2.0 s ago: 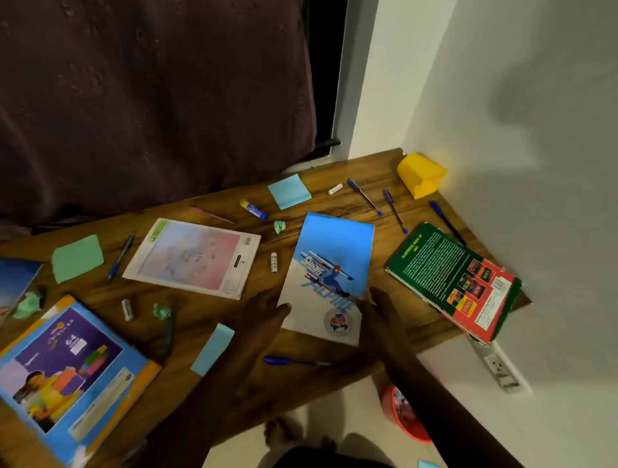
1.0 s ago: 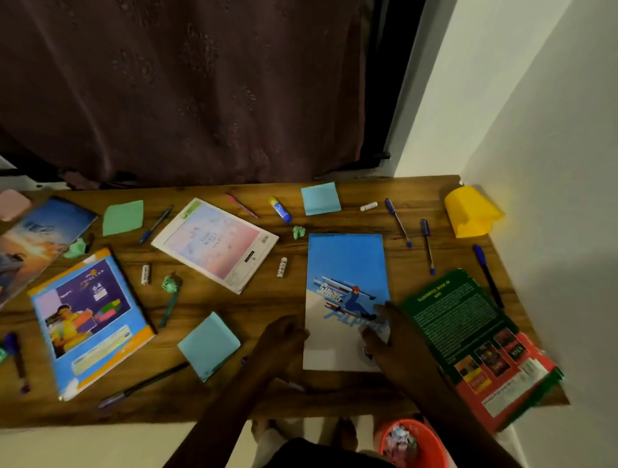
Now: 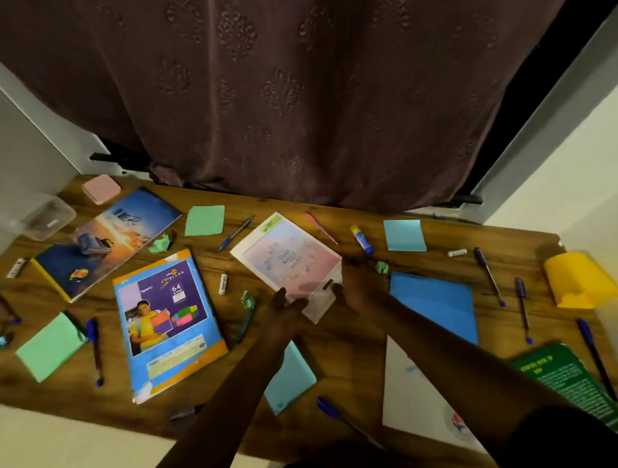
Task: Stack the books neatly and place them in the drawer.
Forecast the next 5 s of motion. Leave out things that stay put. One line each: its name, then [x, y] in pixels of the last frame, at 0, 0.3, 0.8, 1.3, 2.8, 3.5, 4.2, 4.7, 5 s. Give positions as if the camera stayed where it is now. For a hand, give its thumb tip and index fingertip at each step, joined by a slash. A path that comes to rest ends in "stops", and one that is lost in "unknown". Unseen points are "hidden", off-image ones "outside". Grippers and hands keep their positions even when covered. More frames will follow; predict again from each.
pastel pink Classmate notebook: [288, 263] [293, 262] [322, 258] [425, 342] [443, 342] stops
orange-edged notebook with rocky landscape cover: [166, 321] [166, 321] [166, 321] [166, 321] [166, 321] [161, 318] [148, 244] [361, 313] [428, 348]
left hand: [302, 294]/[296, 286] [300, 292]/[293, 285] [324, 280]/[318, 258] [413, 352]/[410, 317] [292, 351]/[287, 338] [151, 359]/[137, 344] [174, 296]/[187, 297] [346, 331]/[347, 320] [401, 357]/[396, 339]
right hand: [332, 282]/[344, 256] [334, 271]/[338, 258] [329, 349]/[333, 312] [477, 375]/[486, 353] [331, 366]/[334, 344] [190, 348]/[207, 321] [159, 349]/[161, 325] [408, 357]/[413, 330] [467, 399]/[469, 380]

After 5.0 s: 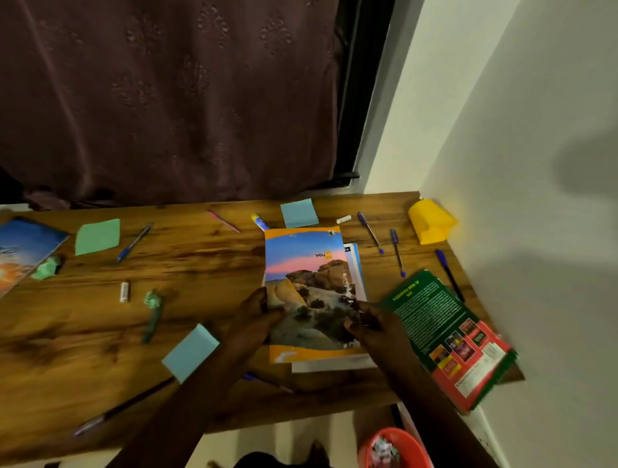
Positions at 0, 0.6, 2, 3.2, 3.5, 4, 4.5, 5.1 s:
orange-edged notebook with rocky landscape cover: [312, 292] [331, 306] stops
wooden desk drawer: hidden hidden [358, 409] [348, 414] [346, 426] [345, 450] outside outside
left hand: [290, 305]/[286, 292] [307, 318]/[304, 309] outside/[263, 458] outside/[251, 435] outside outside outside outside
right hand: [347, 324]/[347, 309] [367, 329]/[361, 328] [313, 427]/[314, 419] [315, 442]/[324, 437] outside/[322, 458] outside outside outside

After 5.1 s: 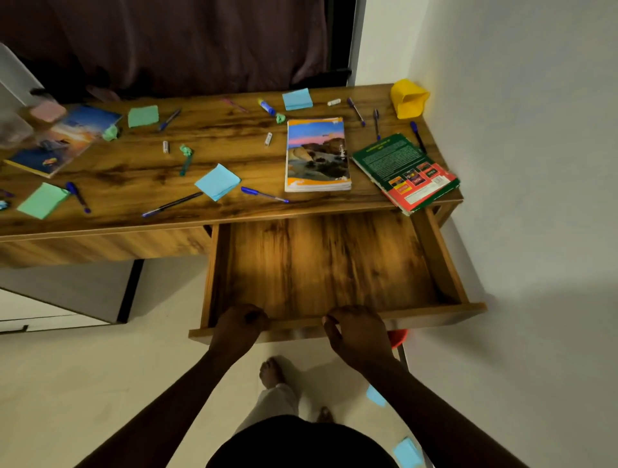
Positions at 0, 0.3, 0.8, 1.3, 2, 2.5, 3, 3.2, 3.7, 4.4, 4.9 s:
orange-edged notebook with rocky landscape cover: [317, 154] [317, 154] [316, 155] [319, 155] [311, 166] [316, 281] [294, 269] [291, 267] [291, 270] [289, 266] [291, 258]
left hand: [265, 315]/[268, 321] [270, 259]/[272, 254] [291, 162]/[275, 165] [301, 160]/[295, 159] [281, 179]/[284, 162] [280, 300]/[287, 289] [267, 285]/[271, 281] [264, 282]/[262, 282] [260, 284]/[257, 274] [267, 279]/[263, 274] [192, 267]/[194, 257]
right hand: [326, 318]/[333, 325] [333, 265]/[336, 263] [337, 172]/[346, 171] [341, 174]/[344, 162] [339, 190]/[334, 182] [346, 308]/[343, 283] [316, 278]/[320, 268] [313, 273]/[317, 262] [313, 283]/[315, 268] [306, 274]/[309, 264] [227, 265]/[222, 257]

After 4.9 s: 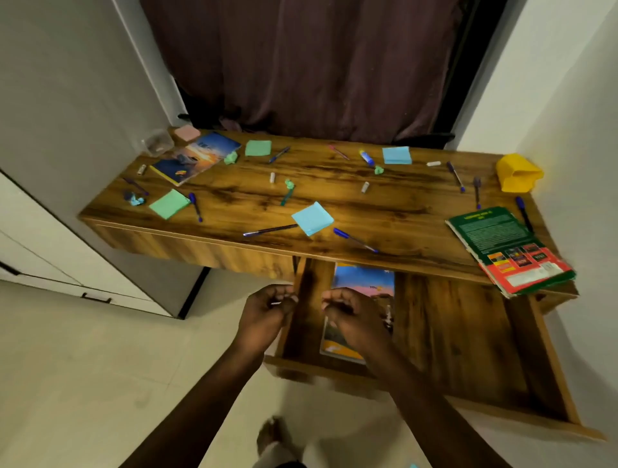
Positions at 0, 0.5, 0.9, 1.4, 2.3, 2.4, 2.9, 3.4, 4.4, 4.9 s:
The Quiet Ride notebook with car cover: [195, 157] [195, 157] [195, 157] [195, 157] [202, 161] [205, 164] [199, 152] [209, 136] [315, 241] [376, 260]
left hand: [293, 299]/[296, 290] [165, 253]/[168, 244] [123, 218]/[125, 213] [138, 178]/[138, 171] [171, 154]/[168, 151] [176, 158]/[175, 164] [155, 131]/[161, 128] [153, 126]/[160, 119] [260, 238]/[261, 226] [324, 257]/[333, 246]
right hand: [322, 305]/[321, 296] [203, 253]/[204, 248] [166, 222]/[170, 219] [175, 177]/[177, 175] [184, 162]/[189, 163] [186, 164]/[186, 164] [190, 171]/[189, 171] [197, 152]/[198, 148] [314, 270]/[314, 252] [394, 288]/[392, 273]

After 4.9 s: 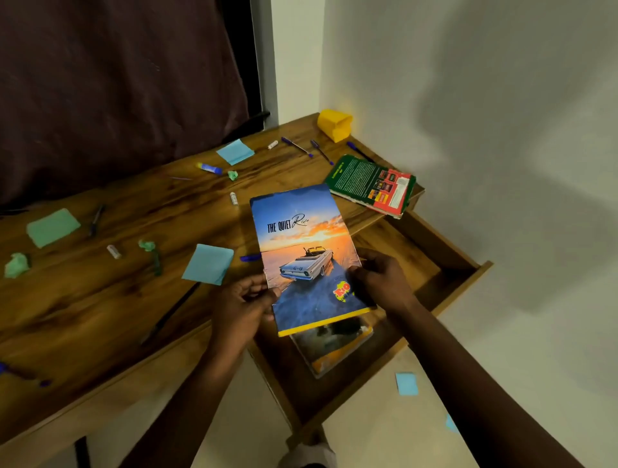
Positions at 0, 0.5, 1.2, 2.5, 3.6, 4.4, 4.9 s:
The Quiet Ride notebook with car cover: [309, 259] [328, 220] [326, 215] [334, 205] [355, 248] [353, 242] [392, 283]
green and red Illustrated Book of Why: [372, 184] [372, 184] [372, 184] [381, 145] [325, 213] [326, 210] [362, 235]
left hand: [273, 294]/[273, 277] [318, 261]/[300, 236] [328, 253]/[325, 253] [362, 214]/[357, 210] [324, 237]/[315, 236] [321, 240]/[313, 232] [351, 277]/[341, 263]
right hand: [355, 272]/[344, 261] [364, 217]/[358, 213] [361, 216]/[354, 215] [415, 149]/[410, 131] [357, 212]/[353, 209] [352, 210]/[344, 208] [395, 243]/[383, 228]

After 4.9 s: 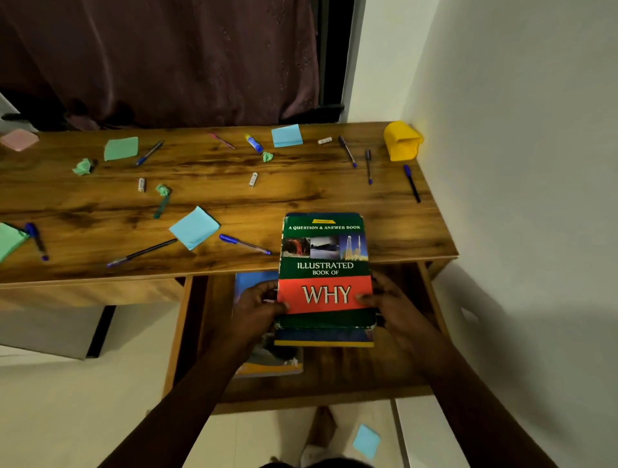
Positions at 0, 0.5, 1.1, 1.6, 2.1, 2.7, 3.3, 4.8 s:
The Quiet Ride notebook with car cover: [324, 338] [342, 440] [362, 382] [362, 365] [364, 366] [360, 371] [360, 371] hidden
green and red Illustrated Book of Why: [324, 271] [341, 357] [360, 326] [357, 312] [358, 313] [359, 316] [355, 329] hidden
wooden desk drawer: [304, 340] [304, 340] [304, 340] [304, 340] [304, 340] [304, 340] [311, 336] [309, 280]
left hand: [287, 307]/[288, 288] [298, 396]/[297, 371] [326, 350]/[322, 336] [331, 339]/[329, 322] [332, 338]/[332, 323] [320, 343]/[322, 323] [266, 417]/[273, 401] [265, 279]/[266, 247]
right hand: [353, 298]/[355, 275] [379, 389]/[379, 358] [387, 345]/[387, 333] [384, 324]/[383, 316] [387, 329]/[384, 317] [375, 339]/[376, 322] [340, 413]/[330, 399] [328, 275]/[315, 254]

